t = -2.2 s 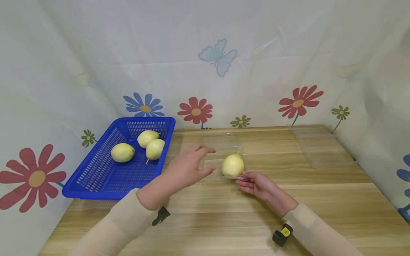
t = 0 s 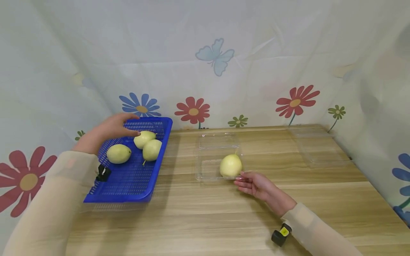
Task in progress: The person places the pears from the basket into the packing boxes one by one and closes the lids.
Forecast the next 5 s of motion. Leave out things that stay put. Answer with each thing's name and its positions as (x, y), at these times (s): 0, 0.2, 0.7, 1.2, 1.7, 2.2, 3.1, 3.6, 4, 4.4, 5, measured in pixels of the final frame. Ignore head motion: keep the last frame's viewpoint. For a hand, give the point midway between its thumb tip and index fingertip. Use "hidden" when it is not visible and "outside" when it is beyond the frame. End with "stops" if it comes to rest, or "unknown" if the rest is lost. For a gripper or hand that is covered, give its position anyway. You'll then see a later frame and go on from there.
left hand: (138, 127) (134, 129) (129, 138) (125, 143) (125, 146) (122, 149) stops

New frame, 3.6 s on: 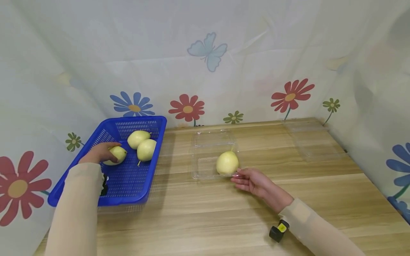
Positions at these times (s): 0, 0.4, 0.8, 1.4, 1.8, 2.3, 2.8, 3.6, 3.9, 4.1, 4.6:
pale yellow pear: (114, 156) (115, 157) (115, 157) (113, 156) (112, 150) (112, 140) (111, 130) (117, 121) (120, 118) (123, 116) (131, 113)
left hand: (117, 153) (119, 153) (120, 154) (117, 153) (114, 145) (113, 136) (112, 124) (115, 113) (117, 111) (120, 109) (127, 106)

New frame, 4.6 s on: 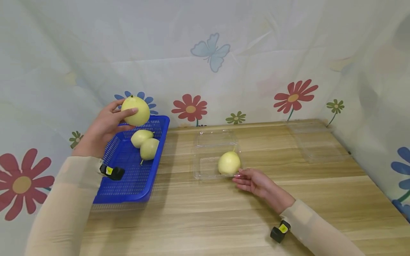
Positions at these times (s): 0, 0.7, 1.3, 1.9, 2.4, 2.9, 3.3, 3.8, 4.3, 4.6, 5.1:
pale yellow pear: (135, 112) (150, 109) (161, 111) (173, 115) (184, 122) (193, 131) (196, 137) (198, 143) (201, 148) (202, 151) (205, 157)
left hand: (131, 105) (147, 102) (157, 104) (169, 106) (178, 115) (188, 124) (191, 130) (194, 136) (196, 141) (197, 144) (201, 149)

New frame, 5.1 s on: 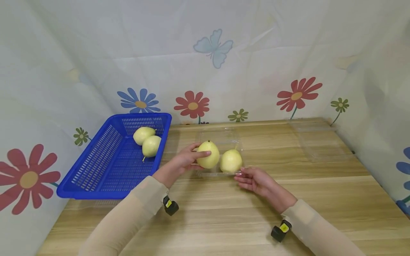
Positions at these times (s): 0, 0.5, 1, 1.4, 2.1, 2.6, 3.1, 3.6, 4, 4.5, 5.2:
left hand: (204, 147) (207, 149) (211, 152) (209, 157) (208, 158) (204, 148) (192, 149) (185, 163) (188, 170) (194, 171) (196, 170)
right hand: (234, 169) (234, 169) (234, 169) (234, 169) (234, 169) (234, 169) (234, 170) (240, 169) (246, 158) (241, 145) (234, 141)

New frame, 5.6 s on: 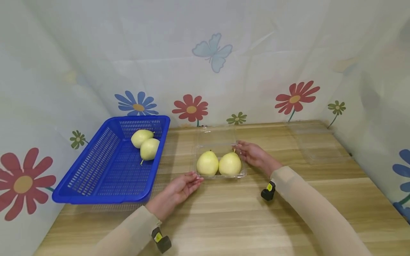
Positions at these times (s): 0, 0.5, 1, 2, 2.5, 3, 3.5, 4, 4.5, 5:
left hand: (195, 172) (194, 172) (193, 172) (192, 172) (193, 172) (194, 173) (192, 169) (195, 172) (195, 173) (190, 163)

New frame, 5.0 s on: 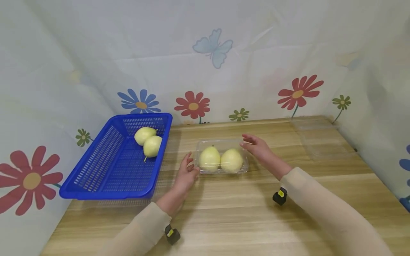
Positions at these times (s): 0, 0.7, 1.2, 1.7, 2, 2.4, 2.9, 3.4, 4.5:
pale yellow pear: (232, 161) (232, 161) (232, 161) (232, 161) (232, 161) (232, 161) (232, 161) (232, 161) (221, 152)
pale yellow pear: (209, 159) (209, 159) (209, 159) (209, 159) (209, 159) (209, 159) (209, 159) (209, 159) (200, 152)
clear plastic clamshell box: (222, 157) (222, 156) (222, 157) (222, 157) (222, 157) (222, 157) (221, 157) (221, 157) (211, 150)
left hand: (191, 160) (194, 160) (195, 160) (195, 160) (195, 160) (195, 160) (186, 158) (186, 166) (189, 173)
right hand: (237, 140) (238, 170) (238, 170) (238, 169) (238, 169) (238, 169) (238, 168) (238, 168) (226, 160)

